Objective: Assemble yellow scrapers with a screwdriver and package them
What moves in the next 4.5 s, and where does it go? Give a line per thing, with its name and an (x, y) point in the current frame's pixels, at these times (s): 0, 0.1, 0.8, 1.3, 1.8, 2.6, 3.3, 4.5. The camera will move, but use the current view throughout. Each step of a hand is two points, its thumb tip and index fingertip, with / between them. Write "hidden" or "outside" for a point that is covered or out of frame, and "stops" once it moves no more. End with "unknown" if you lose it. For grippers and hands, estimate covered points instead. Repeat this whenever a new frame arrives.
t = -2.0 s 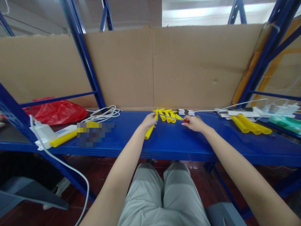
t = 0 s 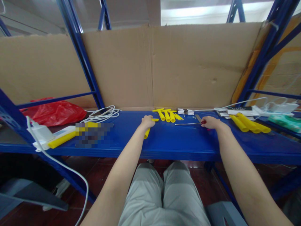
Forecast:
black and white card sleeve: (185, 110) (185, 110) (185, 110) (185, 110) (185, 110) (184, 110) (190, 98) (197, 99)
left hand: (152, 123)/(152, 117) (153, 121)/(152, 116) (153, 120)/(152, 116) (147, 117)/(148, 113) (143, 116)/(146, 112) (147, 115)/(150, 110) (145, 115)/(147, 110) (154, 124)/(149, 121)
right hand: (201, 124)/(200, 124) (200, 124)/(200, 124) (200, 123)/(200, 122) (197, 118)/(196, 116) (186, 108)/(192, 107) (184, 109)/(189, 110) (194, 99)/(199, 98) (200, 106)/(200, 105)

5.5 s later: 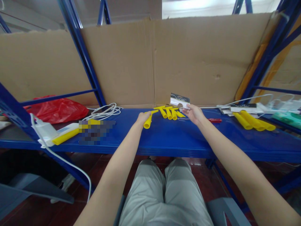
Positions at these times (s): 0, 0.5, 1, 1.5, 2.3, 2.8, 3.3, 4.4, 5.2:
yellow scraper: (149, 119) (149, 118) (146, 116) (151, 114) (164, 121) (168, 122) (171, 123) stops
black and white card sleeve: (180, 101) (168, 111) (165, 115) (161, 115) (156, 110) (158, 109) (162, 110) stops
left hand: (151, 114)/(152, 115) (149, 114)/(150, 111) (146, 110)/(144, 109) (153, 111)/(153, 110) (153, 112)/(153, 111) (152, 109)/(155, 109) (157, 107)/(157, 110) (155, 111)/(154, 112) (158, 114)/(156, 110)
right hand: (185, 105)/(186, 104) (175, 111)/(174, 110) (172, 115)/(172, 113) (167, 117)/(168, 115) (164, 110)/(166, 111) (166, 109)/(167, 110) (169, 109)/(170, 110) stops

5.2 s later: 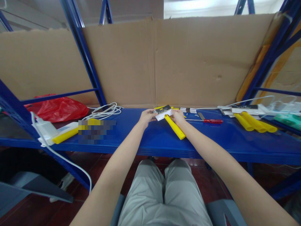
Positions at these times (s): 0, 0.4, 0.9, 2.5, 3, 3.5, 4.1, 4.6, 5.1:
yellow scraper: (173, 124) (168, 121) (169, 120) hidden hidden hidden (263, 123) stops
black and white card sleeve: (163, 112) (159, 111) (160, 109) hidden (240, 108) (238, 106) (246, 108) stops
yellow scraper: (166, 109) (166, 109) (166, 109) (166, 109) (166, 109) (166, 109) (165, 110) (157, 111) (151, 117)
left hand: (158, 114)/(156, 110) (154, 111)/(152, 107) (154, 110)/(150, 104) (162, 118)/(161, 113) (162, 117)/(160, 112) (159, 118)/(161, 114) (165, 117)/(167, 114) (153, 116)/(153, 114) (150, 123)/(146, 123)
right hand: (170, 111)/(171, 110) (165, 109)/(171, 107) (166, 120)/(159, 111) unknown

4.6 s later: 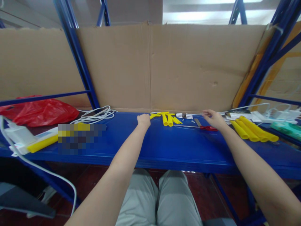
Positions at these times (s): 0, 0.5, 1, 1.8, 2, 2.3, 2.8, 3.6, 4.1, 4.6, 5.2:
yellow scraper: (150, 117) (142, 124) (145, 130) (144, 129) (144, 130) (145, 131) stops
thin metal blade: (198, 122) (198, 122) (198, 122) (198, 122) (198, 122) (198, 122) (198, 122) (198, 122) (198, 122) (196, 113) (162, 122)
left hand: (148, 121)/(148, 119) (145, 129)/(140, 129) (141, 136)/(138, 134) (153, 127)/(151, 126) (154, 130)/(152, 128) (157, 132)/(156, 130) (157, 131)/(156, 129) (157, 132)/(157, 130) (157, 133)/(157, 130) (158, 134)/(157, 132) (160, 127)/(157, 130)
right hand: (203, 115)/(201, 112) (203, 115)/(200, 113) (203, 115)/(200, 113) (204, 117)/(201, 115) (205, 119)/(201, 118) (200, 123)/(201, 125) (204, 125)/(204, 128) (195, 124)/(201, 124) (194, 121)/(200, 125) (196, 115)/(197, 118) (168, 127)/(171, 127)

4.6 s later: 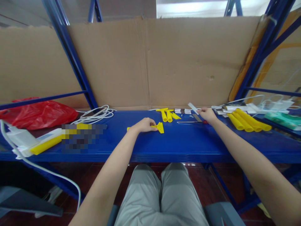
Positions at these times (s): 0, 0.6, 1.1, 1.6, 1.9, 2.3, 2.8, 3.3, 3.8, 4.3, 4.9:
thin metal blade: (194, 108) (162, 119) (161, 124) (163, 124) (165, 124) (164, 125) (164, 126) (166, 125) (166, 126) (168, 128) (170, 127)
left hand: (158, 130)/(156, 128) (159, 124)/(156, 126) (157, 122)/(157, 124) (159, 124)/(161, 124) (154, 130)/(161, 125) (157, 131)/(161, 125) (157, 130)/(163, 120) (158, 128)/(165, 121) (158, 129)/(165, 124) (159, 130)/(168, 126) (161, 128)/(170, 125)
right hand: (194, 110)/(195, 113) (167, 123)/(170, 122) (167, 130)/(166, 130) (166, 130)/(169, 129) (167, 129)/(171, 129) (167, 129)/(171, 128) (166, 128)/(170, 128) (166, 129)/(170, 128) (164, 129)/(171, 130) (165, 120)/(169, 124) (166, 118)/(169, 121)

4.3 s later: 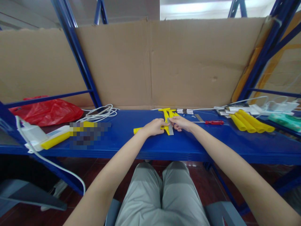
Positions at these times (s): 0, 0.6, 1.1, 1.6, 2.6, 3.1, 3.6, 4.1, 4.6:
thin metal blade: (170, 127) (172, 126) (169, 120) (169, 120) (167, 126) stops
right hand: (167, 119)/(171, 123) (168, 118)/(171, 121) (166, 124)/(169, 125) (166, 123)/(169, 125) (179, 119)/(178, 121) (186, 116)/(183, 118) (182, 117)/(182, 119) (182, 118)/(182, 116) (183, 118)/(183, 117)

